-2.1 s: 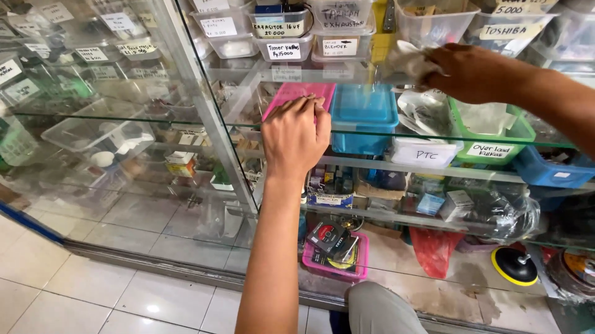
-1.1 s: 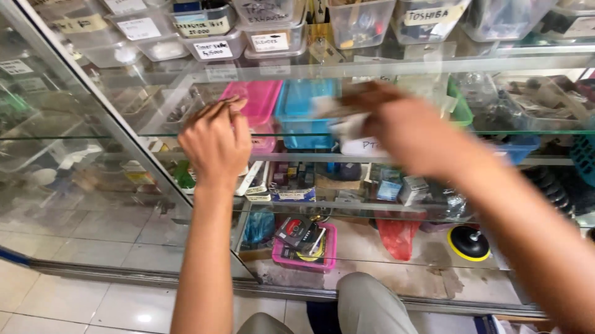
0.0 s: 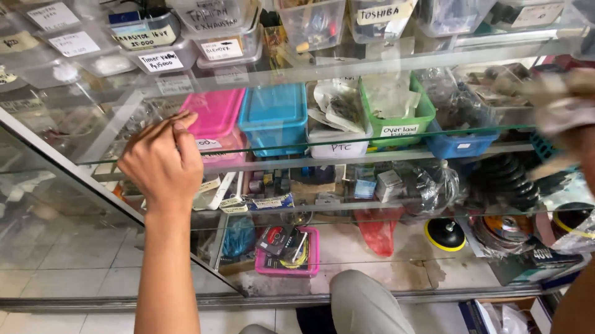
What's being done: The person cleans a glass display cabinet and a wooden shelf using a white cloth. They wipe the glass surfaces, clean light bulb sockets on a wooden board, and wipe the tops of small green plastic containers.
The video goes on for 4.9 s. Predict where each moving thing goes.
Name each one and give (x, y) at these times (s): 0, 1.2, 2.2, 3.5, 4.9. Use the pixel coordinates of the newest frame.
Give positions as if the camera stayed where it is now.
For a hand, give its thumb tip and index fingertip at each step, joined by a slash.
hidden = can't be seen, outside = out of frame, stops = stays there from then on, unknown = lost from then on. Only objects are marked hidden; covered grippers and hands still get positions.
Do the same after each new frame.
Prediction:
white cloth: (561, 107) (264, 218) (189, 211) (99, 150) (72, 171)
left hand: (174, 123)/(190, 117) (210, 223)/(208, 208) (232, 231)/(194, 221) (125, 200)/(57, 192) (120, 202)/(60, 193)
right hand: (535, 105)/(529, 96) (276, 225)/(267, 209) (203, 214)/(196, 206) (113, 150)/(117, 144) (98, 160)/(83, 156)

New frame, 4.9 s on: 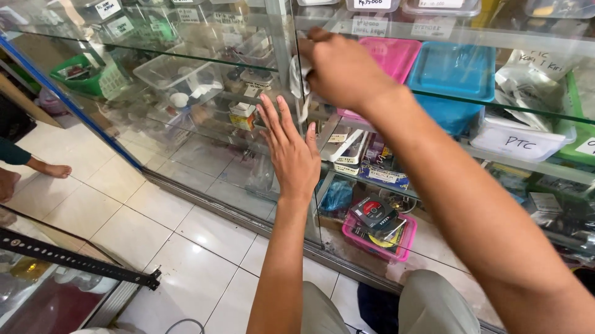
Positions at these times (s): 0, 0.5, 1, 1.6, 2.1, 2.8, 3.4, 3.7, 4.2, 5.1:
white cloth: (299, 82) (302, 38) (303, 39) (304, 39) (485, 69) outside outside outside outside (476, 204)
left hand: (312, 123)/(279, 98) (314, 121)/(280, 97) (312, 122)/(280, 96) (314, 121)/(283, 95) (310, 124)/(278, 96) (410, 106)/(384, 73) (468, 81)/(469, 79) (470, 87)/(484, 82) (485, 78)/(487, 78) (394, 179)/(396, 168)
right hand: (322, 79)/(312, 71) (302, 35)/(298, 36) (309, 23)/(296, 8) (319, 67)/(303, 46) outside outside outside outside outside (485, 233)/(478, 219)

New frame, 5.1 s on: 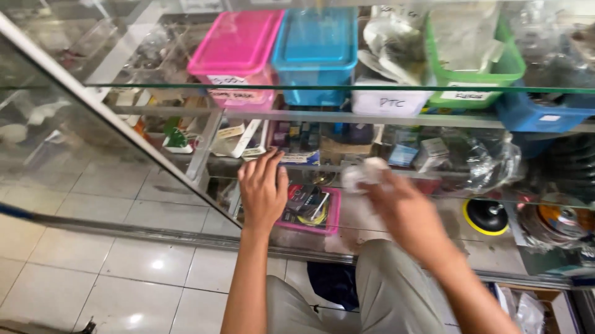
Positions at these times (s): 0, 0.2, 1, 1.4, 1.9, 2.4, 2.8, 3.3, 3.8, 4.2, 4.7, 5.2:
white cloth: (363, 174) (427, 151) (240, 180) (257, 183) (268, 187) (298, 177) (303, 188) (335, 172) (340, 174) (319, 180) (319, 193) (321, 201)
left hand: (282, 169)/(283, 156) (274, 189)/(275, 174) (268, 235)/(256, 219) (264, 232)/(247, 220) (263, 233)/(249, 220) (268, 222)/(253, 212) (274, 218)/(257, 207) (274, 216)/(257, 207) (277, 214)/(257, 207) (278, 216)/(257, 207) (283, 213)/(256, 208) (282, 213)/(255, 208)
right hand: (374, 201)/(367, 188) (413, 172)/(413, 163) (244, 197)/(239, 187) (261, 199)/(255, 189) (273, 201)/(265, 192) (294, 196)/(295, 190) (303, 203)/(299, 197) (334, 190)/(335, 185) (336, 191)/(335, 183) (320, 195)/(320, 187) (326, 205)/(324, 198) (326, 211)/(323, 201)

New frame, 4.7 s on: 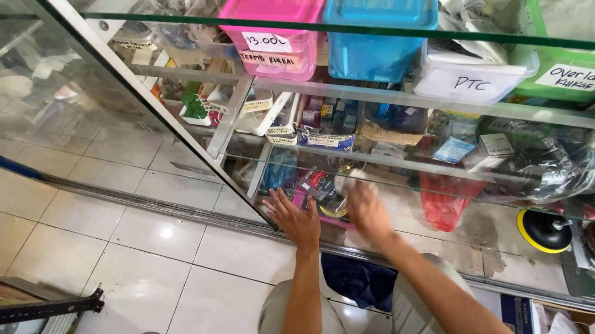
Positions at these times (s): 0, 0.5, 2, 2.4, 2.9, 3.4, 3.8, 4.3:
white cloth: (352, 180) (353, 189) (273, 134) (317, 134) (256, 150) (187, 141) (168, 121) (151, 118)
left hand: (310, 199)/(280, 190) (309, 199)/(279, 190) (297, 205)/(282, 192) (257, 202)/(253, 198) (210, 142)/(158, 117) (183, 156)/(114, 137) (164, 121)/(85, 106) (135, 95)/(35, 70)
right hand: (359, 194)/(357, 186) (357, 201)/(355, 189) (285, 168)/(281, 149) (303, 157)/(303, 140) (258, 160)/(252, 147) (216, 140)/(198, 140) (169, 126)/(167, 120) (125, 72)/(116, 83)

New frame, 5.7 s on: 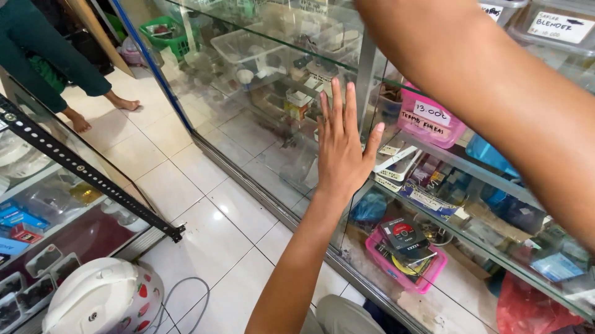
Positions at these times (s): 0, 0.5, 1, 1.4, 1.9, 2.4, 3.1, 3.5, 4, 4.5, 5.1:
white cloth: hidden hidden hidden (352, 160) (388, 191) (537, 161) outside outside outside outside hidden
left hand: (381, 125)/(351, 84) (379, 123)/(352, 85) (380, 126)/(352, 90) (352, 210)/(344, 186) (327, 292)/(333, 293) (453, 143)/(458, 133) (587, 115)/(567, 93) (592, 121)/(559, 97) (591, 123)/(569, 98) outside unknown

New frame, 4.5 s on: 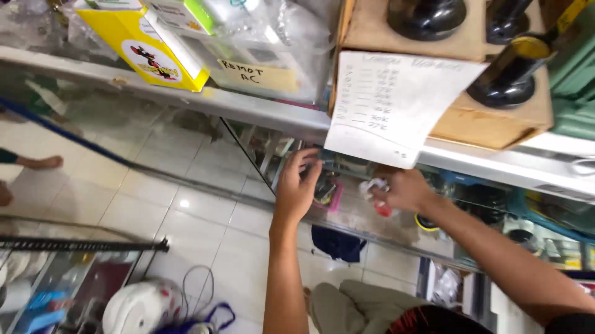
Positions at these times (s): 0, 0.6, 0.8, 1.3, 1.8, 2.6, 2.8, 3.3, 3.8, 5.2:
white cloth: (375, 190) outside outside outside outside outside outside outside outside (387, 14)
left hand: (320, 163)/(318, 152) (438, 207)/(443, 198) (451, 184)/(463, 175) (389, 38)/outside outside outside (415, 53)/outside (458, 8)/outside (350, 17)/outside (352, 73)/(340, 60)
right hand: (372, 188)/(378, 183) outside outside outside outside outside outside outside outside (419, 51)/(401, 2)

